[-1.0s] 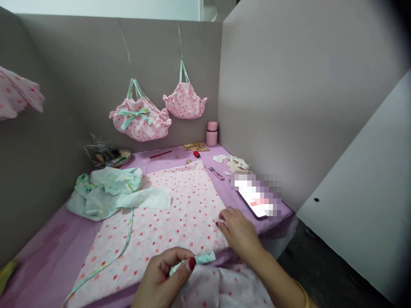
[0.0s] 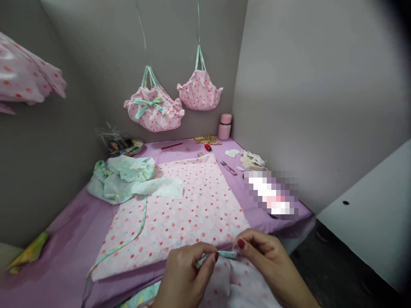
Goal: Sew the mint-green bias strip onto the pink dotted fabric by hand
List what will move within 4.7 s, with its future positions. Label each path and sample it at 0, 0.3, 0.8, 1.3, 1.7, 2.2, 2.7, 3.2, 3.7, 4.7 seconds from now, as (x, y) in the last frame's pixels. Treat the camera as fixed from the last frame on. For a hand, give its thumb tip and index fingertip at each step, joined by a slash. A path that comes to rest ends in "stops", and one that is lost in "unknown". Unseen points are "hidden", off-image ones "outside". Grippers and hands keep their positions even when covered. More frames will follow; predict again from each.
mint-green fabric strip: (222, 254) (221, 250) (223, 252) (218, 246) (217, 247) (217, 247) (217, 249) (217, 250) (217, 253) (216, 244)
sewing needle with thread: (234, 246) (234, 253) (228, 249) (224, 252) (219, 250) (219, 251) (220, 253) (218, 251) (221, 245) (238, 238)
left hand: (215, 254)/(222, 261) (215, 252)/(223, 258) (220, 249)/(224, 257) (213, 248)/(218, 254) (213, 249)/(219, 251) (213, 249)/(219, 252) (213, 253)/(223, 250) (211, 256)/(216, 256) (214, 257)/(222, 253) (206, 246)/(212, 245)
right hand: (234, 241)/(237, 255) (231, 255)/(226, 237) (229, 247)/(228, 257) (234, 260)/(222, 263) (232, 262)/(215, 252) (231, 261)/(214, 252) (230, 259)/(218, 234) (226, 257)/(212, 252) (224, 247)/(210, 230) (254, 233)/(246, 239)

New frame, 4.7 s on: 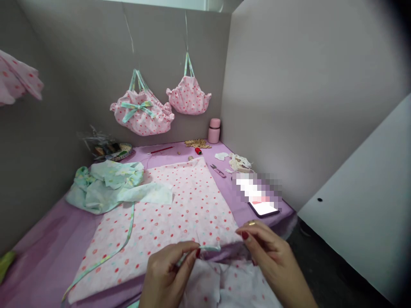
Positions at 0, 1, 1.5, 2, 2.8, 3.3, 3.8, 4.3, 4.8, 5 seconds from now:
mint-green fabric strip: (204, 249) (216, 273) (199, 260) (178, 245) (196, 259) (212, 271) (211, 275) (213, 283) (212, 268) (213, 266)
sewing needle with thread: (225, 240) (215, 263) (256, 224) (269, 236) (272, 223) (219, 257) (254, 215) (265, 213) (220, 263) (220, 261)
left hand: (195, 251)/(200, 250) (208, 271)/(215, 279) (194, 254)/(192, 265) (173, 244)/(172, 247) (192, 257)/(190, 267) (207, 267)/(205, 277) (204, 271)/(204, 279) (208, 273)/(208, 283) (207, 268)/(211, 273) (208, 267)/(212, 274)
right hand: (240, 234)/(233, 241) (216, 259)/(215, 271) (259, 221)/(263, 227) (269, 234)/(275, 233) (273, 222)/(274, 222) (214, 256)/(219, 268) (251, 214)/(256, 218) (265, 212)/(269, 214) (219, 259)/(223, 277) (222, 259)/(224, 276)

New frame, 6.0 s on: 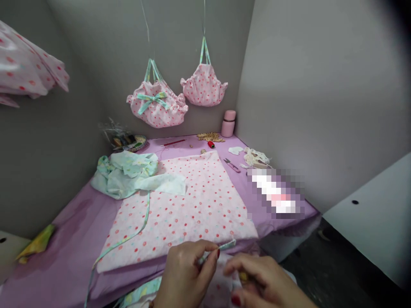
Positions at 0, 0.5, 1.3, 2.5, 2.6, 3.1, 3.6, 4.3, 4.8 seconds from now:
mint-green fabric strip: (222, 247) (222, 249) (222, 249) (225, 252) (227, 252) (227, 256) (231, 268) (231, 272) (194, 248)
sewing needle with thread: (231, 252) (225, 253) (225, 253) (223, 254) (222, 252) (235, 244) (230, 257) (252, 234) (298, 243)
left hand: (214, 252)/(223, 257) (217, 251)/(223, 257) (218, 252)/(226, 254) (219, 256)/(222, 265) (221, 258)/(223, 266) (218, 256)/(223, 257) (228, 263)/(230, 274) (219, 263)/(227, 272) (188, 238)/(189, 245)
right hand: (233, 277)/(236, 280) (233, 260)/(218, 261) (234, 262)/(214, 253) (226, 256)/(216, 247) (225, 253)/(216, 237) (243, 238)/(235, 238) (229, 254)/(233, 266) (255, 225)/(255, 227) (298, 234)/(309, 233)

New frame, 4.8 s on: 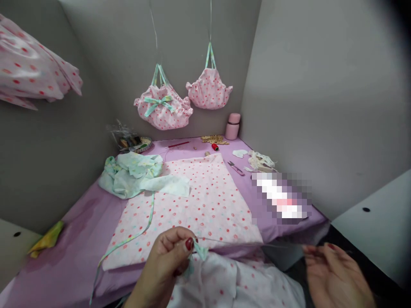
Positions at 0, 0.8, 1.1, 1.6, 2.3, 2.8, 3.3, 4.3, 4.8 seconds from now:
mint-green fabric strip: (198, 249) (217, 262) (233, 271) (233, 276) (233, 264) (230, 260) (229, 259) (228, 255) (229, 259)
sewing needle with thread: (304, 249) (301, 241) (227, 255) (270, 231) (237, 263) (238, 258) (229, 265) (229, 261) (229, 259)
left hand: (193, 239)/(193, 246) (214, 253)/(211, 265) (226, 261)/(225, 270) (223, 263)/(225, 272) (228, 264)/(233, 271) (222, 261)/(228, 269) (222, 259)/(229, 266) (220, 260)/(230, 265) (220, 259)/(225, 267)
right hand: (305, 240)/(317, 239) (301, 243)/(306, 249) (237, 269)/(228, 248) (269, 230)/(274, 242) (242, 268)/(239, 280) (246, 257)/(241, 253) (237, 271)/(226, 277) (237, 269)/(226, 246) (237, 266)/(225, 263)

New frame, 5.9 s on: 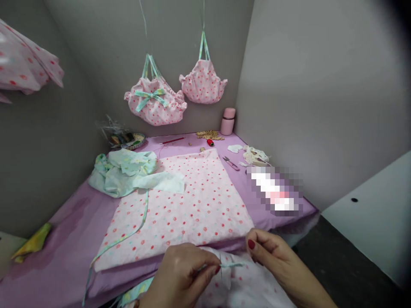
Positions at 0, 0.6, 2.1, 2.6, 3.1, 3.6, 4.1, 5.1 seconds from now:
mint-green fabric strip: (225, 265) (218, 255) (212, 240) (224, 248) (228, 261) (229, 266) (234, 270) (194, 239)
sewing needle with thread: (222, 264) (242, 253) (212, 253) (221, 250) (226, 253) (227, 255) (264, 234) (292, 246)
left hand: (212, 263)/(220, 268) (208, 254)/(213, 260) (205, 234)/(204, 242) (214, 252)/(221, 258) (221, 263)/(229, 269) (223, 268)/(231, 274) (227, 263)/(222, 274) (187, 236)/(186, 244)

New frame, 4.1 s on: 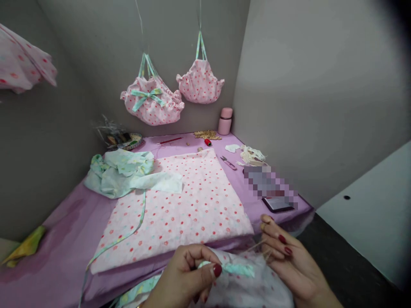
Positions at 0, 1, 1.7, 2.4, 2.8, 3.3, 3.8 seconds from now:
mint-green fabric strip: (231, 269) (191, 239) (209, 254) (212, 255) (224, 263) (224, 262) (224, 259)
sewing needle with thread: (261, 233) (288, 243) (252, 239) (285, 231) (275, 235) (259, 243) (234, 255)
left hand: (224, 262)/(219, 272) (184, 236)/(183, 244) (203, 249)/(200, 258) (207, 251)/(202, 260) (219, 258)/(215, 269) (218, 261)/(217, 273) (220, 259)/(225, 270)
right hand: (269, 226)/(269, 224) (292, 246)/(289, 246) (255, 236)/(258, 246) (288, 234)/(291, 239) (221, 275)/(214, 263) (230, 258)/(222, 245) (232, 253)/(233, 264)

